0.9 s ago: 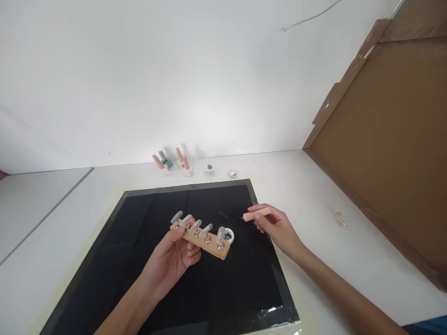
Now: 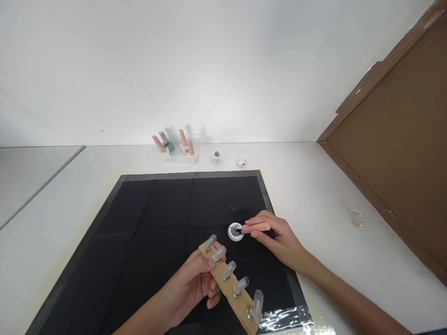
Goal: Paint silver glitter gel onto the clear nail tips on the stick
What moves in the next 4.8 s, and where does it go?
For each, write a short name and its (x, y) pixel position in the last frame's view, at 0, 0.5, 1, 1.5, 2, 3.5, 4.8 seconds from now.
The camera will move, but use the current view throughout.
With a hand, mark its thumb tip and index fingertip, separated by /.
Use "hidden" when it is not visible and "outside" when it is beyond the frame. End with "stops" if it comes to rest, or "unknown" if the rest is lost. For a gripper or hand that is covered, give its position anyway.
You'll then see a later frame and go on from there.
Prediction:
wooden stick with clear nail tips: (230, 287) (231, 286) (235, 275) (241, 272) (248, 279) (246, 281) (247, 289)
peach-handled nail polish brush: (254, 227) (256, 225) (265, 219) (278, 230) (271, 249) (274, 254) (272, 256)
left hand: (220, 259)/(221, 260) (222, 259)/(224, 259) (223, 254)/(227, 253) (234, 260)/(231, 257) (246, 277)/(243, 271) (242, 269)/(239, 266) (248, 279)/(240, 276)
right hand: (250, 231)/(243, 231) (253, 227)/(246, 231) (267, 219)/(260, 225) (280, 234)/(272, 232) (272, 252)/(263, 250) (273, 259)/(267, 255) (269, 251)/(264, 253)

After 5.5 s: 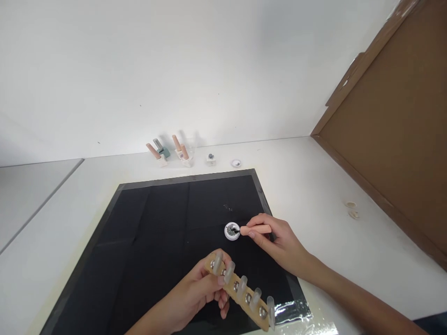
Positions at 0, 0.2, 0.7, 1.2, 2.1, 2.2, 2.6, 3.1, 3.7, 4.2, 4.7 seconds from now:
wooden stick with clear nail tips: (238, 292) (238, 293) (239, 293) (238, 293) (236, 291) (235, 286) (236, 283) (238, 287) (238, 287) (238, 292) (239, 295)
peach-handled nail polish brush: (254, 230) (251, 229) (249, 230) (253, 225) (254, 220) (259, 219) (260, 248) (257, 249) (256, 250) (257, 253) (259, 253)
left hand: (231, 276)/(231, 274) (229, 275)/(231, 273) (230, 275)/(231, 274) (230, 276)/(231, 273) (228, 273)/(228, 271) (227, 267)/(227, 267) (227, 263)/(229, 260) (229, 268)/(231, 263) (229, 268)/(231, 265) (234, 277)/(232, 274) (238, 284)/(234, 279)
right hand: (248, 230)/(246, 232) (246, 231)/(243, 233) (245, 232)/(240, 233) (248, 223)/(247, 227) (255, 213)/(251, 217) (261, 214)/(255, 217) (261, 250)/(257, 254) (253, 251)/(252, 258) (253, 252)/(251, 253) (253, 253)/(252, 256) (254, 252)/(254, 256)

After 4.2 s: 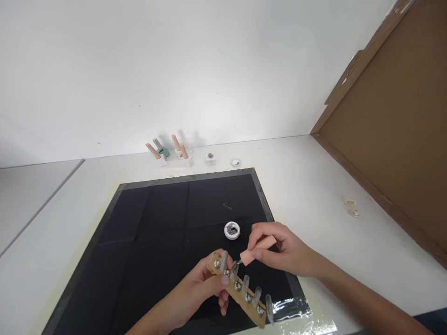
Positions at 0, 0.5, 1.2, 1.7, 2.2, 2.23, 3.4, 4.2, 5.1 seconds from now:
wooden stick with clear nail tips: (237, 289) (238, 293) (237, 294) (231, 291) (227, 294) (227, 294) (238, 288) (235, 292) (234, 295)
peach-handled nail polish brush: (256, 251) (258, 252) (259, 248) (249, 254) (250, 249) (250, 249) (261, 250) (254, 260) (260, 246)
left hand: (233, 275)/(231, 272) (236, 282)/(233, 277) (231, 275)/(230, 273) (222, 262)/(227, 262) (218, 265)/(226, 269) (217, 265)/(225, 269) (228, 267)/(230, 268) (226, 267)/(229, 269) (227, 269)/(232, 272)
right hand: (252, 251)/(250, 254) (252, 250)/(252, 254) (256, 247)/(254, 250) (250, 260)/(238, 252) (253, 251)/(242, 261) (253, 251)/(242, 261) (258, 256)/(251, 254) (254, 266)/(244, 264) (258, 249)/(252, 251)

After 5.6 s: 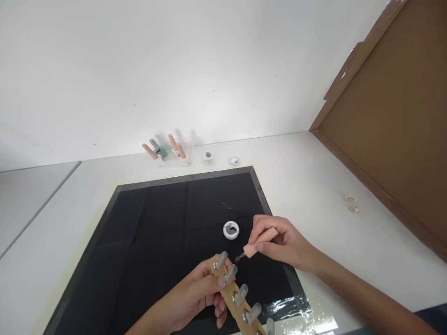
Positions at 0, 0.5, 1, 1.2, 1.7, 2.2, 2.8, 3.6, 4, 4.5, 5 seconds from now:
wooden stick with clear nail tips: (235, 301) (236, 306) (236, 309) (236, 307) (237, 307) (237, 306) (235, 303) (232, 299) (231, 299) (229, 294) (229, 293)
peach-handled nail polish brush: (258, 244) (258, 246) (257, 246) (256, 262) (256, 258) (258, 250) (257, 263) (255, 258) (259, 255) (257, 263) (255, 262)
left hand: (231, 277)/(230, 277) (238, 293)/(234, 291) (239, 296)/(234, 294) (239, 295)/(234, 292) (240, 294)/(235, 292) (240, 292)/(235, 292) (236, 289)/(233, 289) (226, 271)/(230, 274) (225, 270)/(228, 273) (223, 264)/(228, 266) (222, 265)/(228, 266)
right hand: (253, 246)/(250, 249) (250, 246)/(252, 252) (249, 244)/(251, 252) (250, 257)/(248, 262) (249, 254)/(248, 260) (250, 248)/(251, 256) (254, 262)/(248, 265) (253, 260)/(247, 260) (254, 257)/(251, 262) (255, 266)/(248, 274) (252, 265)/(246, 275)

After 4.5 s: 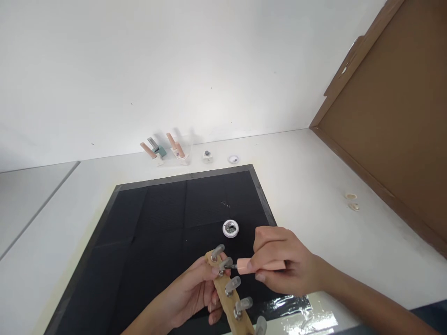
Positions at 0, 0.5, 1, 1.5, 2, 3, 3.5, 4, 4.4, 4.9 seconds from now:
peach-handled nail polish brush: (257, 265) (255, 264) (257, 262) (255, 259) (248, 256) (254, 254) (256, 250) (254, 253) (252, 263) (255, 251)
left hand: (222, 266)/(228, 267) (222, 267)/(227, 267) (223, 268)/(228, 268) (220, 265)/(227, 270) (213, 265)/(221, 275) (219, 275)/(228, 275) (221, 283)/(228, 281) (226, 284)/(228, 280) (225, 283)/(229, 280) (223, 280)/(228, 281)
right hand: (255, 268)/(248, 277) (253, 267)/(246, 277) (252, 265)/(245, 272) (254, 268)/(244, 259) (253, 259)/(235, 259) (251, 256)/(243, 255) (252, 250)/(247, 253) (250, 252)/(247, 257) (252, 262)/(244, 263) (251, 249)/(247, 254)

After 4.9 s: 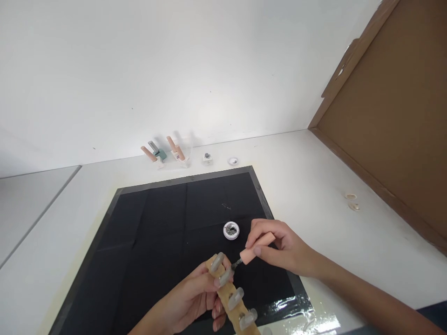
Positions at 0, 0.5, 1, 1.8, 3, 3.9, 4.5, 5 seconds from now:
wooden stick with clear nail tips: (230, 299) (233, 283) (228, 281) (230, 287) (228, 284) (227, 280) (228, 278) (226, 285)
peach-handled nail polish brush: (255, 249) (259, 224) (254, 227) (247, 232) (255, 227) (263, 224) (261, 213) (257, 240)
small white pot of silver glitter gel: (231, 231) (231, 231) (231, 231) (231, 231) (239, 235) (244, 236) stops
left hand: (224, 279)/(229, 279) (217, 269)/(232, 270) (221, 277)/(225, 269) (221, 272)/(228, 269) (220, 274)/(228, 270) (219, 275)/(228, 265) (220, 273)/(227, 264) (225, 280)/(227, 265)
right hand: (251, 247)/(247, 252) (256, 219)/(254, 225) (252, 226)/(247, 232) (243, 232)/(237, 234) (249, 221)/(247, 233) (257, 213)/(257, 226) (264, 207)/(255, 211) (258, 243)/(248, 239)

